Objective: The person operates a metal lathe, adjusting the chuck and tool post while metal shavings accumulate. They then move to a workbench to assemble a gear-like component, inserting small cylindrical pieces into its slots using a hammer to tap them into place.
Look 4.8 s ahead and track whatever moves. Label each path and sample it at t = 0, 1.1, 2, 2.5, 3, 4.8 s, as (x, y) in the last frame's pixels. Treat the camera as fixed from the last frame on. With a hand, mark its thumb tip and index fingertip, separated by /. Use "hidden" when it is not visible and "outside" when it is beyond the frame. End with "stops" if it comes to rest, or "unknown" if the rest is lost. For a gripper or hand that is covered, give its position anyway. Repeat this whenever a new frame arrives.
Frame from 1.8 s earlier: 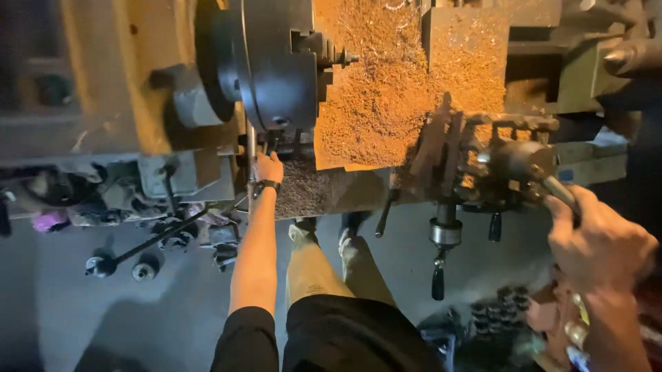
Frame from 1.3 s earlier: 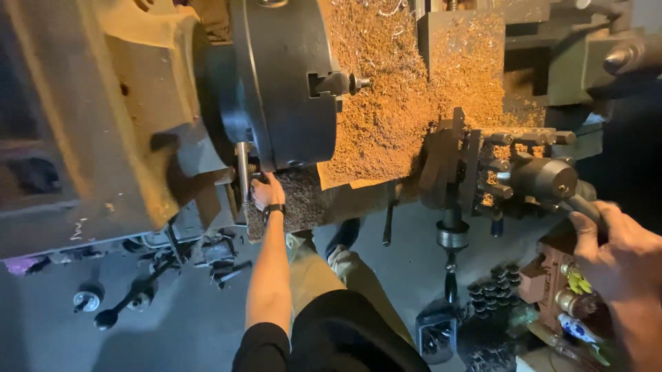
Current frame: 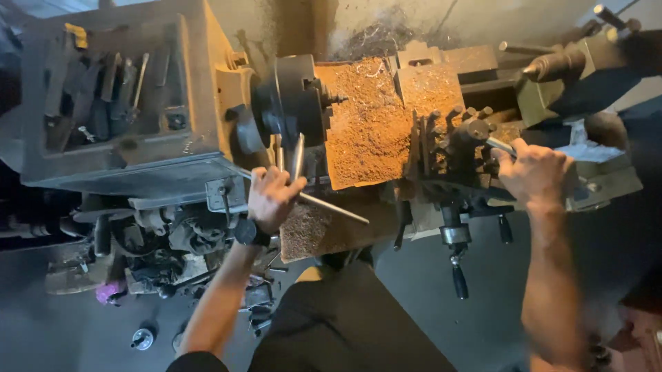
large T-handle chuck key: (294, 192) (284, 56) hidden hidden (282, 36) (279, 41)
left hand: (294, 188)/(303, 182) (296, 54)/(294, 44) (310, 164)/(278, 147) (319, 115)/(280, 96) (307, 39)/(273, 24) outside
right hand: (496, 151)/(515, 156) (496, 151)/(508, 149) (428, 267)/(423, 263) (416, 257)/(414, 254) (401, 150)/(391, 144) (262, 17)/outside

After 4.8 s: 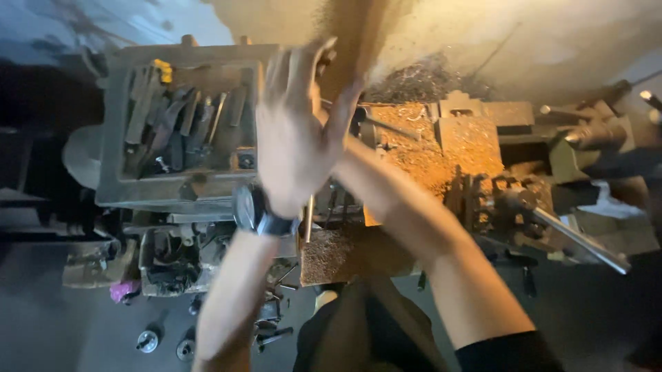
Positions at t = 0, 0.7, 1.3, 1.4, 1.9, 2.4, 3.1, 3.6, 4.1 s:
shiny cylindrical metal mandrel: (385, 147) (385, 147) (385, 149) (381, 151) (400, 149) (345, 227) (223, 90) (237, 121) (237, 121)
left hand: (358, 86)/(331, 54) (347, 130)/(324, 129) (340, 136)/(328, 125) (347, 142)/(342, 115) (365, 218)/(367, 205) (348, 245)/(344, 236) (230, 99)/(216, 103) (295, 205)/(297, 199) (278, 304)/(279, 299)
right hand: (347, 99)/(311, 74) (419, 51)/(401, 57) (393, 146)/(386, 153) (387, 148)/(381, 151) (400, 146)/(395, 152) (377, 219)/(372, 216) (395, 254)/(391, 242) (357, 254)/(356, 252) (330, 215)/(337, 214)

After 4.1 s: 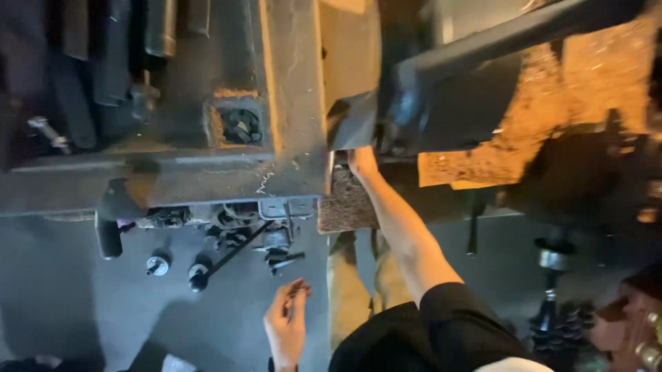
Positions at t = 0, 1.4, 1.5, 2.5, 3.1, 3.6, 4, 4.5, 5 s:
left hand: (301, 292)/(301, 283) (534, 284)/(538, 268) outside (638, 311)/(601, 284) (569, 263)/(555, 236) outside outside outside/(634, 289) (559, 272)/(544, 248)
right hand: (354, 150)/(364, 147) outside outside outside outside outside outside outside outside

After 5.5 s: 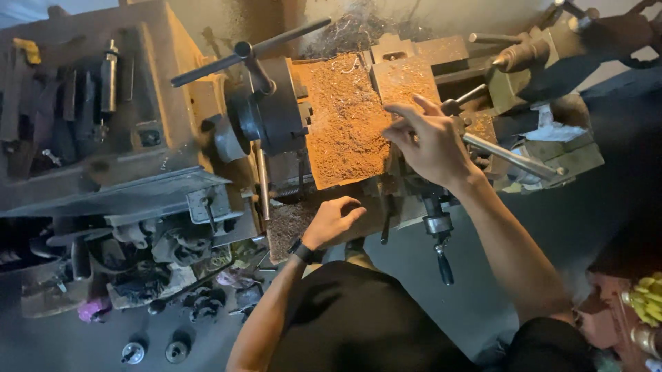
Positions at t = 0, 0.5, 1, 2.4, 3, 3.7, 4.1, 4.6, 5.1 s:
small T-handle socket wrench: (449, 107) hidden hidden (432, 89) (436, 101) (436, 101) (427, 90) (372, 111) (445, 88)
square-shank lathe cutting tool: (394, 146) (394, 146) (394, 146) (394, 146) (390, 144) (358, 143) (350, 146) (353, 151) (354, 155)
left hand: (363, 211)/(359, 204) (370, 188)/(367, 185) (341, 173)/(337, 173) (358, 193)/(361, 195) (382, 120)/(389, 124) (360, 141)/(342, 133) (352, 151)/(336, 139) (352, 155)/(339, 141) (349, 164)/(356, 156)
right hand: (384, 132)/(385, 108) (432, 142)/(428, 136) unknown

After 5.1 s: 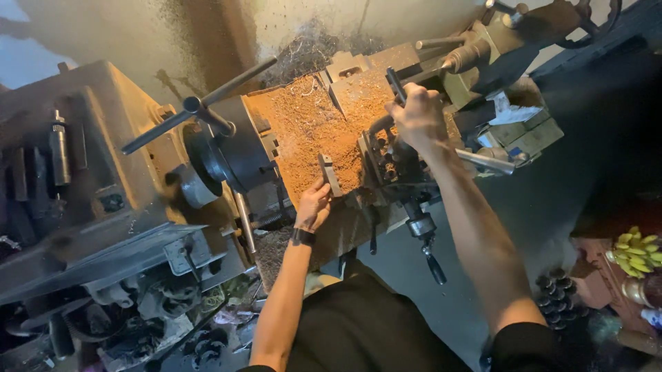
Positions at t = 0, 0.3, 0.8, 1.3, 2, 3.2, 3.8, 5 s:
square-shank lathe cutting tool: (330, 175) (322, 182) (81, 241) (65, 120) hidden (78, 134) stops
left hand: (327, 184)/(333, 175) (334, 189)/(333, 181) (130, 231)/(122, 234) (87, 122)/(69, 128) (127, 165)/(102, 153) (306, 213)/(306, 206) (305, 218)/(305, 212) (304, 236)/(303, 229)
right hand: (388, 103)/(399, 104) (369, 109)/(383, 80) (341, 223)/(336, 210) (361, 222)/(355, 208) (361, 225)/(366, 202) (332, 157)/(366, 134) (338, 167)/(374, 153) (327, 146)/(349, 121)

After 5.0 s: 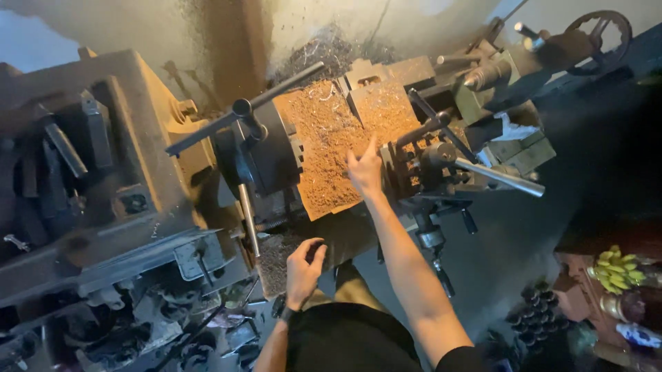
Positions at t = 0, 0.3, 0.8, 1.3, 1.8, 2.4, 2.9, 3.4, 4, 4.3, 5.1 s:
narrow steel lathe tool bit: hidden hidden hidden outside (35, 160) outside (178, 310) (196, 334) (182, 347) (147, 342) (126, 342)
flat rectangular steel shim: hidden hidden hidden hidden hidden hidden (82, 189) (82, 189) (69, 212) (108, 258) (180, 272)
left hand: (324, 248)/(322, 240) (331, 249)/(330, 242) (363, 239)/(351, 215) (185, 264)/(185, 253) (50, 167)/(34, 166) (28, 214)/(11, 224) (187, 315)/(187, 300) (205, 337)/(201, 326) (191, 352)/(190, 339) (163, 343)/(162, 330) (149, 339)/(150, 326)
right hand: (348, 156)/(371, 131) (367, 199)/(394, 190) (403, 199)/(362, 198) (354, 191)/(343, 195) (362, 198)/(354, 202) (355, 202)/(348, 208) (229, 240)/(224, 235) (52, 206)/(36, 211) (26, 229)/(29, 222) (71, 275)/(68, 265) (179, 292)/(177, 280)

